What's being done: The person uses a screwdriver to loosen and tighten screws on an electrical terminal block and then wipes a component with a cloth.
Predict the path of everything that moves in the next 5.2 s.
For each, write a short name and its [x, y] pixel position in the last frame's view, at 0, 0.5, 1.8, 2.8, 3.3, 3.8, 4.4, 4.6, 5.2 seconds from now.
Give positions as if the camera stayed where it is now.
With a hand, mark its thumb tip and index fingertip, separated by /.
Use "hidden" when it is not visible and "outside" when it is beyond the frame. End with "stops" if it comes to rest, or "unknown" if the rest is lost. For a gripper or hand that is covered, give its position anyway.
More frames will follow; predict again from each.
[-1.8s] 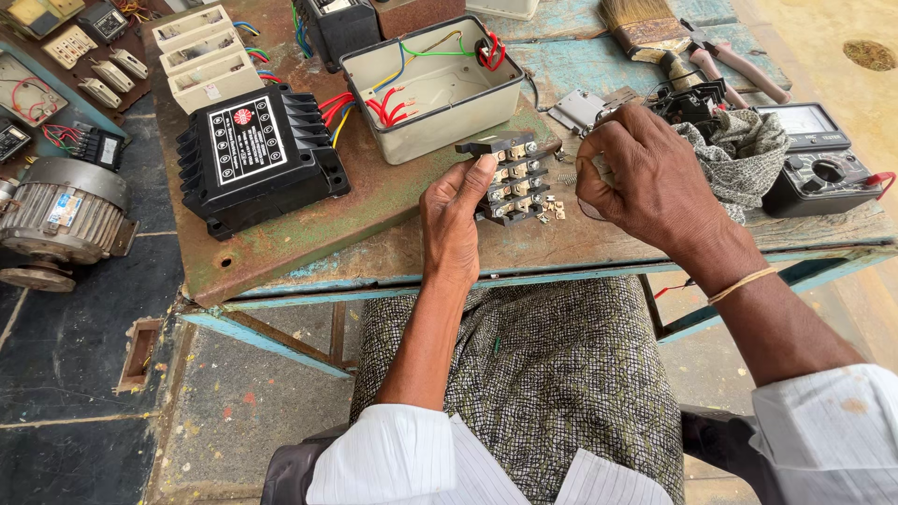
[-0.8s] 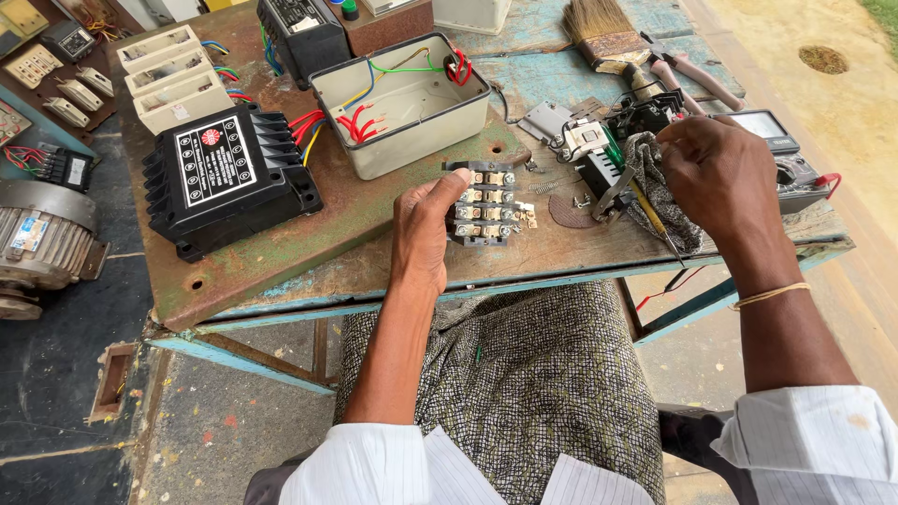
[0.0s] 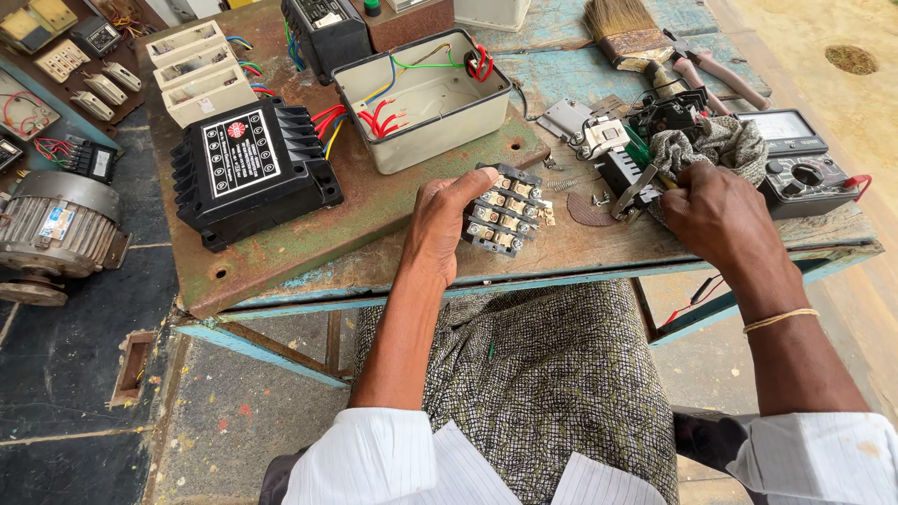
black electrical terminal block: [502, 210] [491, 212] [498, 205] [499, 195] [501, 197] [519, 204] [513, 186] [501, 176] [441, 181]
green-handled screwdriver: [664, 178] [728, 101] [586, 213] [583, 260] [584, 228] [569, 215] [565, 185] [574, 178] [523, 202]
small metal contact pieces: [544, 213] [544, 213] [544, 213] [544, 213] [544, 213] [544, 213] [544, 213] [544, 213] [506, 202]
left hand: [485, 172]/[497, 191] [486, 170]/[490, 201] [517, 197]/[486, 205] [493, 238]/[495, 158] [495, 226]/[495, 170] [511, 188]/[517, 187] [487, 158]/[489, 158] [473, 154]/[480, 148] [416, 168]/[416, 151]
right hand: [674, 189]/[684, 189] [721, 120]/[704, 142] [585, 218]/[590, 201] [576, 265]/[567, 239] [574, 233]/[568, 232] [555, 212]/[547, 203] [562, 178]/[548, 172] [566, 173]/[558, 169] [480, 213]/[507, 189]

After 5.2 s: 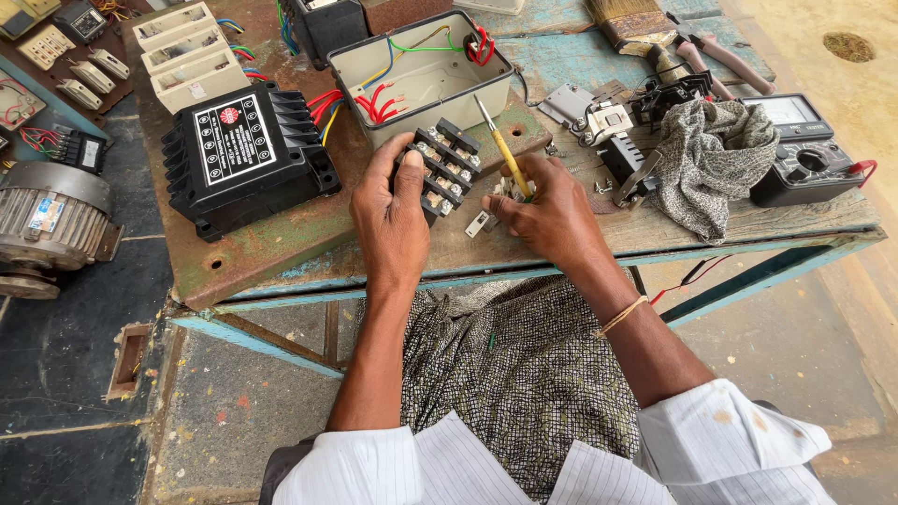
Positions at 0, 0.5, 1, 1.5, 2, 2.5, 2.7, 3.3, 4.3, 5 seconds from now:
green-handled screwdriver: [525, 189] [524, 175] [519, 175] [516, 182] [528, 177] [565, 150] [569, 153] [505, 229] [536, 200] [570, 199]
flat metal contact strip: [485, 215] [485, 215] [485, 215] [485, 219] [492, 221] [499, 212] [499, 212] [499, 208] [518, 203] [535, 188]
small metal contact pieces: [507, 189] [503, 200] [499, 203] [503, 213] [510, 211] [547, 195] [547, 195] [550, 183] [542, 177] [554, 179]
left hand: [415, 155]/[414, 137] [400, 127]/[413, 140] [393, 126]/[398, 141] [396, 117]/[404, 148] stops
right hand: [480, 201]/[507, 176] [501, 184]/[506, 175] [496, 191]/[496, 181] [494, 198]/[495, 200] [501, 193]/[507, 189] [540, 163]/[549, 165] [540, 164]/[549, 157] [483, 239]/[479, 216] [499, 218]/[524, 188] [537, 219]/[566, 198]

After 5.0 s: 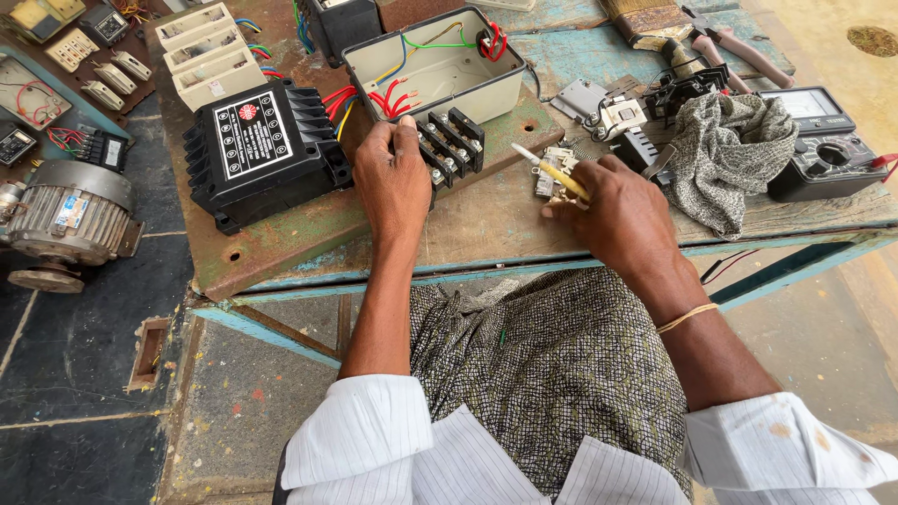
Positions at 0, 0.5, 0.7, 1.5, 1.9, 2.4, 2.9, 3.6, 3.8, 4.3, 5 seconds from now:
black electrical terminal block: [449, 147] [497, 176] [506, 198] [500, 198] [522, 192] [509, 203] stops
green-handled screwdriver: [579, 192] [621, 150] [602, 194] [609, 204] [605, 106] [530, 68] [534, 91] [541, 88] [550, 96] stops
left hand: [405, 116]/[415, 148] [456, 141]/[458, 168] [471, 164]/[471, 190] [515, 227]/[493, 161] [563, 178]/[573, 149] [538, 157]/[546, 158] [531, 157]/[541, 161] [521, 154]/[540, 151] [533, 163]/[540, 150] [540, 165]/[530, 167] [537, 165]/[539, 155]
right hand: [546, 213]/[575, 191] [610, 155]/[608, 199] [599, 183]/[583, 205] [625, 219]/[625, 190] [600, 57]/outside [502, 77]/[531, 8] [516, 97]/[545, 69] [516, 127]/[523, 101] [520, 134]/[530, 105] [526, 134]/[530, 91] [514, 141]/[527, 110]

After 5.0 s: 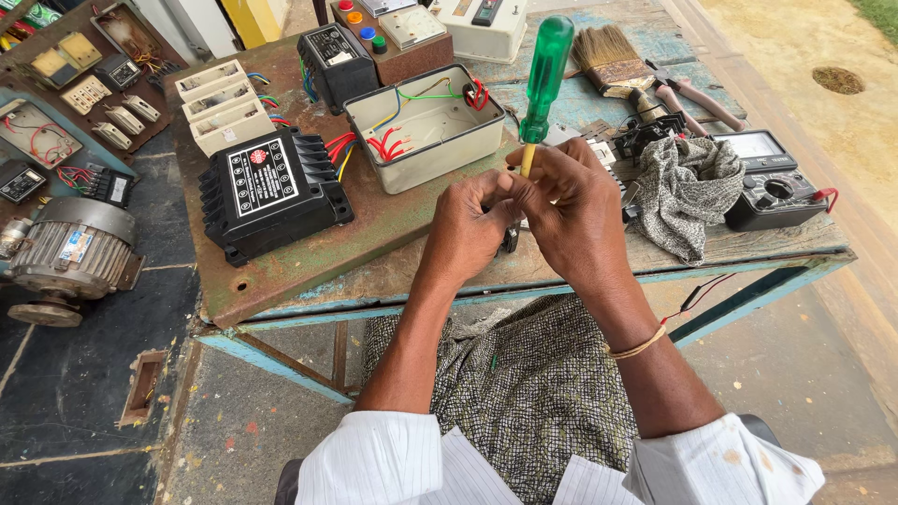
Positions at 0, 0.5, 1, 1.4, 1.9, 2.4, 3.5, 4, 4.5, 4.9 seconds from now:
green-handled screwdriver: [532, 142] [524, 145] [517, 145] [511, 143] [516, 145] [513, 145] [517, 146] [509, 148] stops
left hand: [524, 201]/[526, 192] [522, 204]/[517, 193] [524, 208]/[516, 196] [517, 200]/[515, 192] [518, 207]/[510, 198] [514, 213]/[513, 204] [517, 210]/[505, 206] [519, 206]/[511, 194] [512, 202]/[515, 200] [513, 208]/[513, 201]
right hand: [503, 181]/[513, 154] [501, 181]/[509, 154] [503, 182]/[505, 157] [492, 186]/[496, 162] [494, 186]/[499, 172] [491, 189]/[499, 177] [497, 181]/[503, 155] [495, 177]/[504, 139] [504, 171]/[506, 135] [500, 176]/[497, 150]

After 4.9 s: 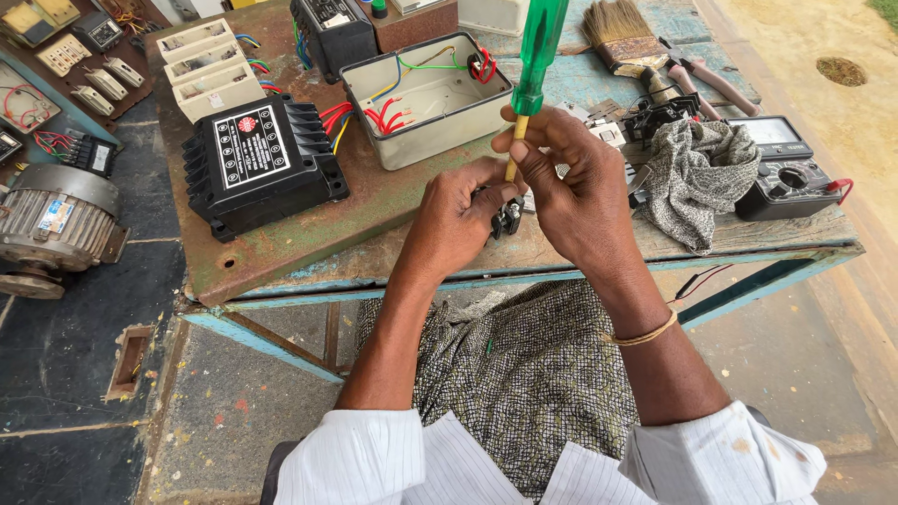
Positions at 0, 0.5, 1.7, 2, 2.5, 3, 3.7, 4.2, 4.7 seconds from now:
green-handled screwdriver: [523, 114] [512, 116] [496, 124] [493, 121] [488, 123] [500, 129] [499, 124] [495, 118] [503, 114]
left hand: [519, 186]/[519, 179] [526, 194]/[522, 183] [499, 191]/[497, 181] [499, 193]/[503, 187] [502, 186]/[508, 184] [507, 196]/[500, 192] [507, 193]/[504, 180] [510, 193]/[505, 190] [499, 247]/[486, 206]
right hand: [510, 150]/[507, 122] [494, 148]/[493, 128] [476, 156]/[497, 148] [487, 150]/[487, 122] [486, 155]/[483, 137] [482, 158]/[480, 134] [487, 153]/[485, 123] [493, 151]/[490, 135] [496, 148]/[495, 128]

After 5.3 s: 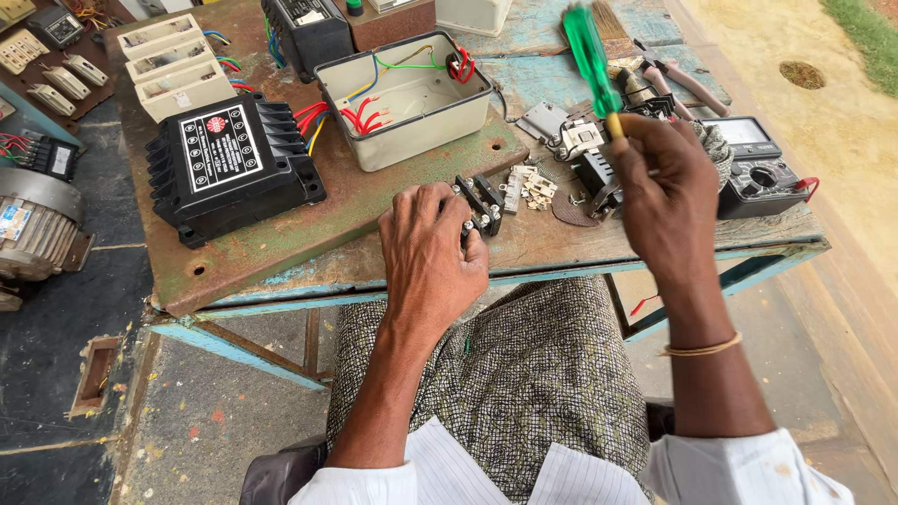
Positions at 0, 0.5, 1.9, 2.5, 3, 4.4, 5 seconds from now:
green-handled screwdriver: [612, 119] [637, 190] stops
left hand: [469, 239]/[465, 216] [474, 225]/[465, 204] [478, 243]/[464, 193] [493, 233]/[482, 205] [488, 234]/[483, 207] [486, 229]/[479, 201] [485, 229]/[479, 200]
right hand: [614, 142]/[612, 127] [645, 207]/[649, 194] [541, 219]/[539, 199] [508, 222]/[494, 196] [510, 219]/[493, 199] [504, 218]/[493, 198] [507, 207]/[489, 196]

